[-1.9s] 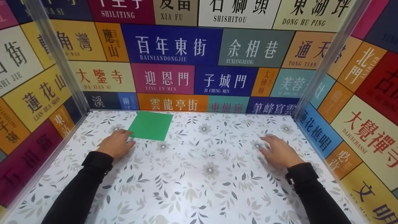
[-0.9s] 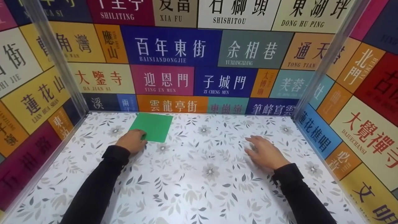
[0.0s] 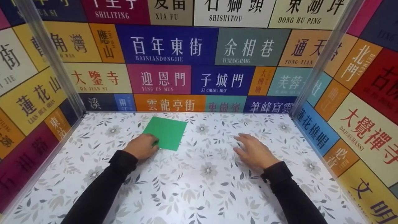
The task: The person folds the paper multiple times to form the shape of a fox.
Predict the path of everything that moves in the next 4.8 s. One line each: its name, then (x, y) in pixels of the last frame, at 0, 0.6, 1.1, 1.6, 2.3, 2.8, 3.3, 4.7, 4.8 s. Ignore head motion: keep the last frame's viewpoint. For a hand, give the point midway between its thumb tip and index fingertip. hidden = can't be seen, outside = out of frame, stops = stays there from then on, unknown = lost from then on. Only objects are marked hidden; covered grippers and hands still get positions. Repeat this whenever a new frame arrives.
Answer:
green square paper: (164, 133) (175, 139) (184, 144) (193, 148) (198, 153) (197, 154) (197, 154) (196, 165) (197, 165)
left hand: (163, 140) (172, 146) (181, 152) (190, 157) (195, 162) (195, 164) (195, 165) (192, 166) (192, 166)
right hand: (239, 140) (227, 142) (219, 144) (215, 148) (210, 156) (210, 159) (211, 161) stops

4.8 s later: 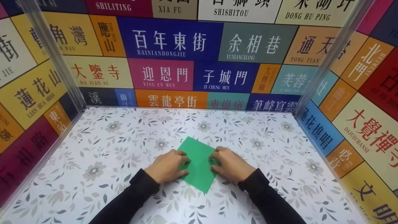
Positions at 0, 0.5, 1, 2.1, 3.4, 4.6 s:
left hand: (193, 164) (194, 167) (193, 168) (192, 144) (195, 140) (196, 137)

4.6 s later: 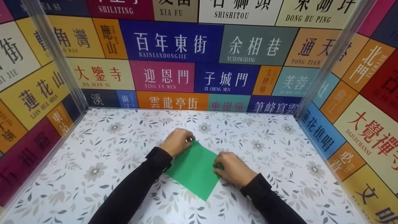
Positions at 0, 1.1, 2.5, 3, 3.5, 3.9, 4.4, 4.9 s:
left hand: (197, 139) (198, 146) (201, 177) (204, 184) (203, 182) (202, 177) (202, 173) (203, 173)
right hand: (218, 166) (220, 167) (223, 173) (223, 174) (223, 174) (223, 170) (223, 167) (222, 172)

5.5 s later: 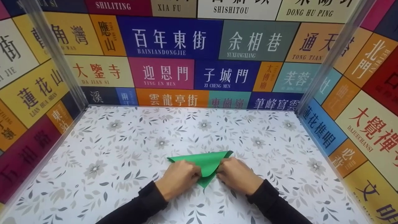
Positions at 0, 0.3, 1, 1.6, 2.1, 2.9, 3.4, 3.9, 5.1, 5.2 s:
right hand: (223, 173) (222, 174) (219, 162) (215, 159) (213, 160) (214, 159) (213, 159) (212, 160) stops

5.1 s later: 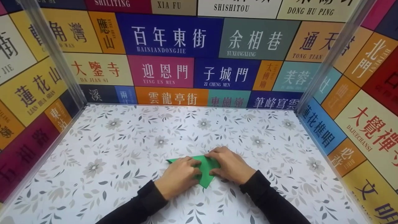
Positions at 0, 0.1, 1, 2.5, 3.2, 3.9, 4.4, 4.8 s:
right hand: (211, 161) (211, 161) (212, 159) (205, 153) (204, 153) (207, 151) (209, 151) (211, 150)

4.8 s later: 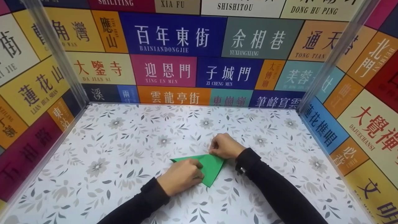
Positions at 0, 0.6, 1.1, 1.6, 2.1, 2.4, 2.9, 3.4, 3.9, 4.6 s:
right hand: (214, 149) (221, 148) (225, 148) (232, 147) (237, 147) (236, 146) (222, 155) (217, 164) stops

